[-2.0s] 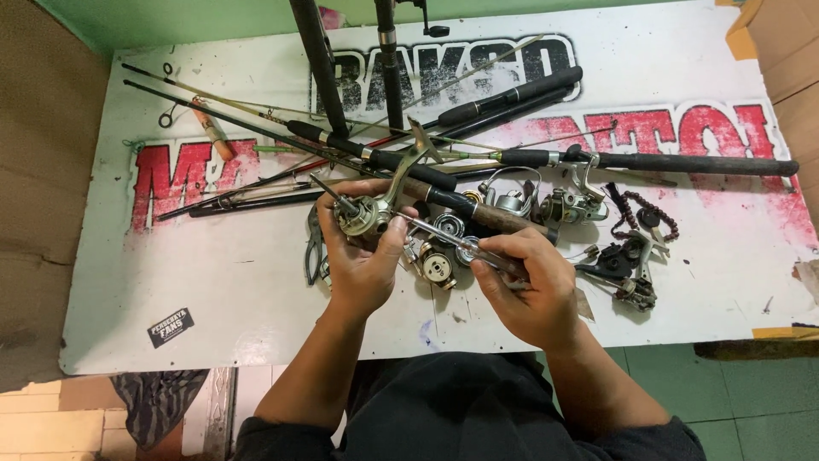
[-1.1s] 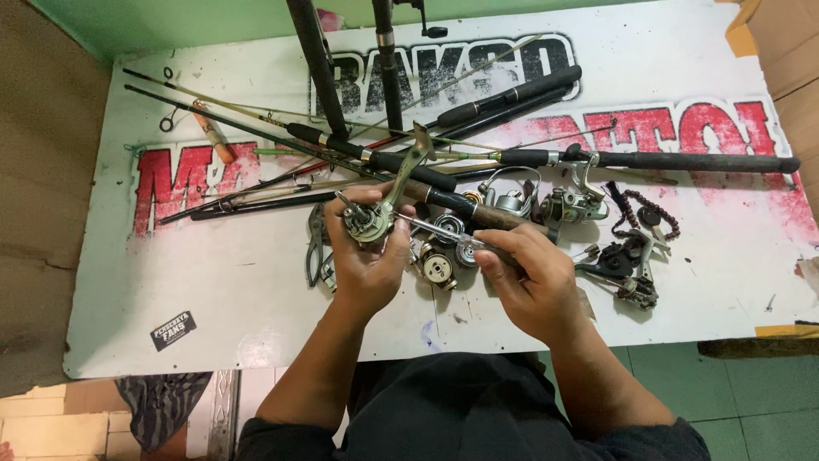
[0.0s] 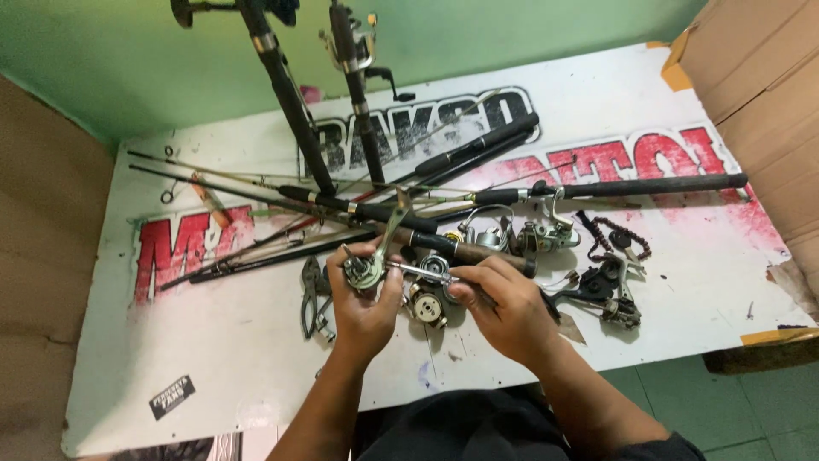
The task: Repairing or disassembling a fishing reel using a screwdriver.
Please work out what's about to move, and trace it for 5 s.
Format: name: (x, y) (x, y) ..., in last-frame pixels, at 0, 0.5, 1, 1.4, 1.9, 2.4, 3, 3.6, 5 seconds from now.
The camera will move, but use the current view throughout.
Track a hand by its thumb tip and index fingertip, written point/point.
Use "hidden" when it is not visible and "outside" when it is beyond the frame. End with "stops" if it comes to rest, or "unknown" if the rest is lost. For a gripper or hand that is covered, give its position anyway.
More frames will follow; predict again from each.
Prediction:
silver fishing reel body: (367, 268) (370, 271) (372, 269) (372, 268) (373, 271) (367, 271) (366, 270) (371, 268) (368, 247)
clear-handled screwdriver: (440, 278) (442, 279) (444, 281) (444, 284) (444, 285) (439, 278) (439, 277) (443, 281) (457, 262)
left hand: (399, 271)/(373, 251) (397, 277)/(374, 254) (396, 277)/(376, 252) (397, 276)/(376, 250) (398, 277)/(377, 253) (393, 275)/(371, 253) (392, 274)/(371, 251) (394, 274)/(376, 252) (341, 247)/(346, 210)
right hand: (450, 284)/(449, 271) (449, 289)/(451, 280) (448, 295)/(450, 283) (450, 296)/(453, 283) (441, 301)/(446, 277) (450, 286)/(445, 272) (449, 287)/(448, 272) (447, 293)/(447, 279) (461, 277)/(456, 260)

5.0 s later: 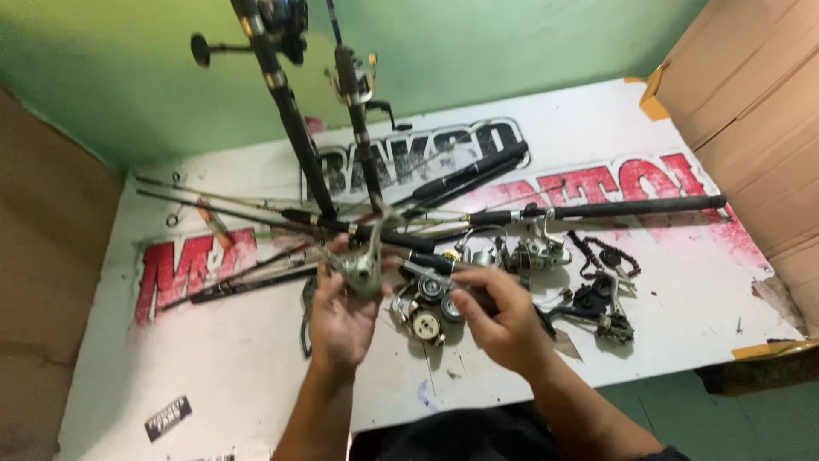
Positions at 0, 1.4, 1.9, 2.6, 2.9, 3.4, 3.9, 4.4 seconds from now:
clear-handled screwdriver: (448, 282) (438, 301) (436, 301) (435, 303) stops
left hand: (338, 270)/(343, 235) (348, 254)/(351, 232) (364, 259)/(364, 242) (380, 263)/(373, 257) (387, 275)/(376, 264) (385, 277)/(379, 265) (388, 277)/(382, 264) (390, 282)/(385, 271)
right hand: (452, 297)/(447, 281) (447, 308)/(441, 294) (444, 305)/(438, 289) (437, 309)/(438, 299) (433, 317)/(439, 303) (433, 316)/(436, 307) (433, 315)/(439, 309) (435, 315)/(440, 316)

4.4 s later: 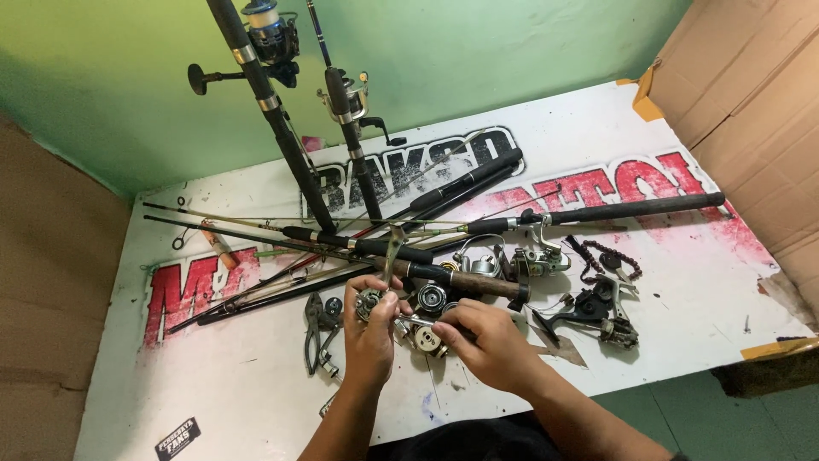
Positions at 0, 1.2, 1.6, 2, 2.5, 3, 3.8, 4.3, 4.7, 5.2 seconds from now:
left hand: (390, 299)/(385, 289) (390, 298)/(384, 287) (390, 293)/(389, 285) (427, 325)/(393, 285) (423, 323)/(395, 289) (409, 315)/(377, 286) (384, 300)/(369, 290) stops
right hand: (436, 331)/(441, 332) (439, 336)/(438, 322) (436, 334)/(440, 321) (441, 335)/(441, 315) (434, 343)/(442, 317) (450, 307)/(449, 309) (446, 314)/(448, 318) (442, 322)/(445, 313) stops

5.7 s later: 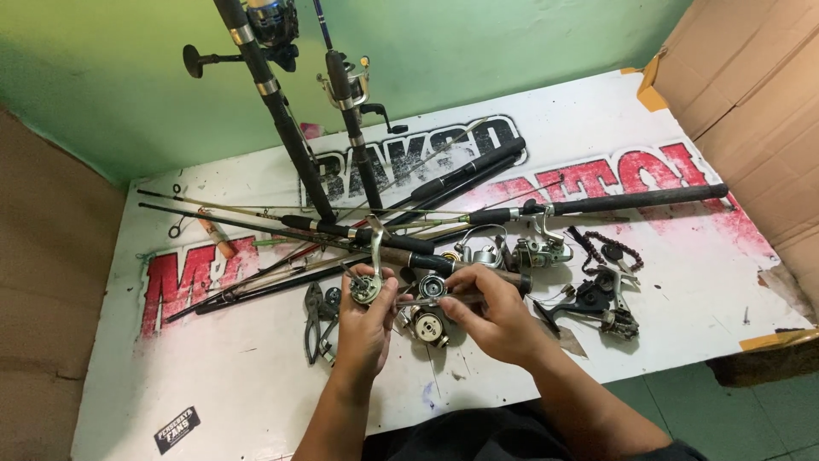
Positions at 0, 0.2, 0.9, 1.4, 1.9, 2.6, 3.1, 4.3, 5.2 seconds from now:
left hand: (391, 280)/(372, 271) (389, 280)/(369, 269) (387, 276)/(366, 266) (387, 277)/(371, 264) (385, 278)/(371, 265) (384, 277)/(370, 263) (389, 277)/(374, 265) (400, 284)/(381, 264) (397, 310)/(372, 272)
right hand: (441, 303)/(444, 287) (450, 287)/(447, 282) (443, 299)/(443, 282) (441, 295)/(440, 283) (440, 297)/(440, 285) (452, 289)/(443, 282) (452, 290)/(443, 283) (447, 296)/(439, 281) (451, 299)/(443, 286)

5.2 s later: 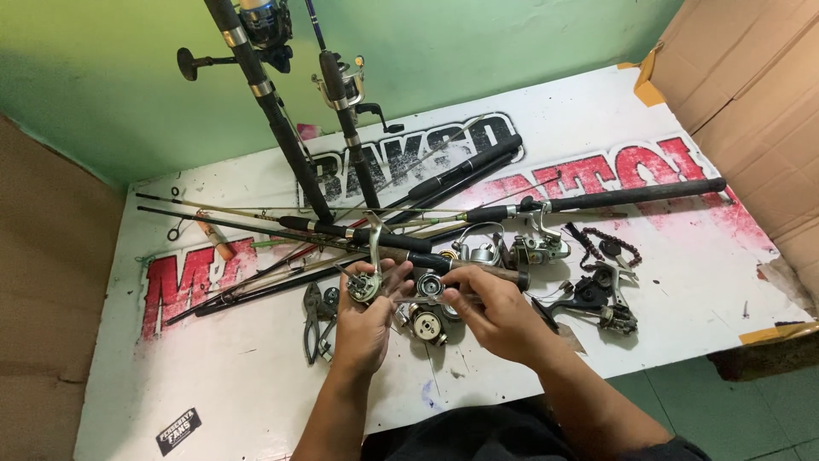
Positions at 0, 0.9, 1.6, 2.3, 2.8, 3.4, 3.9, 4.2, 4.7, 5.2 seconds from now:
left hand: (395, 309)/(369, 271) (397, 311)/(376, 272) (397, 312)/(374, 273) (398, 290)/(376, 267) (398, 288)/(377, 267) (398, 290)/(376, 269) (397, 290)/(376, 270) (399, 294)/(379, 274) (392, 299)/(377, 277) (392, 299)/(376, 278)
right hand: (449, 297)/(441, 284) (445, 308)/(438, 295) (444, 310)/(438, 292) (448, 299)/(443, 291) (445, 298)/(439, 286) (442, 308)/(438, 295) (445, 310)/(443, 298) (443, 320)/(446, 295) (451, 326)/(445, 298) (440, 314)/(443, 299)

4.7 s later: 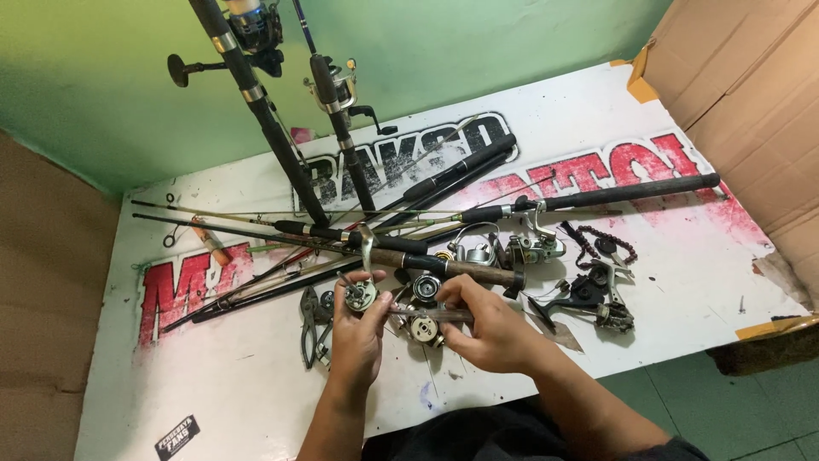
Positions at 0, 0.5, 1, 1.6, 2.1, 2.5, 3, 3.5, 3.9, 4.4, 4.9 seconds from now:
right hand: (445, 328)/(439, 301) (435, 317)/(438, 301) (432, 324)/(438, 300) (433, 315)/(445, 306) (437, 309)/(443, 308) (432, 317)/(442, 307) (433, 315)/(441, 309) (433, 316)/(441, 309) stops

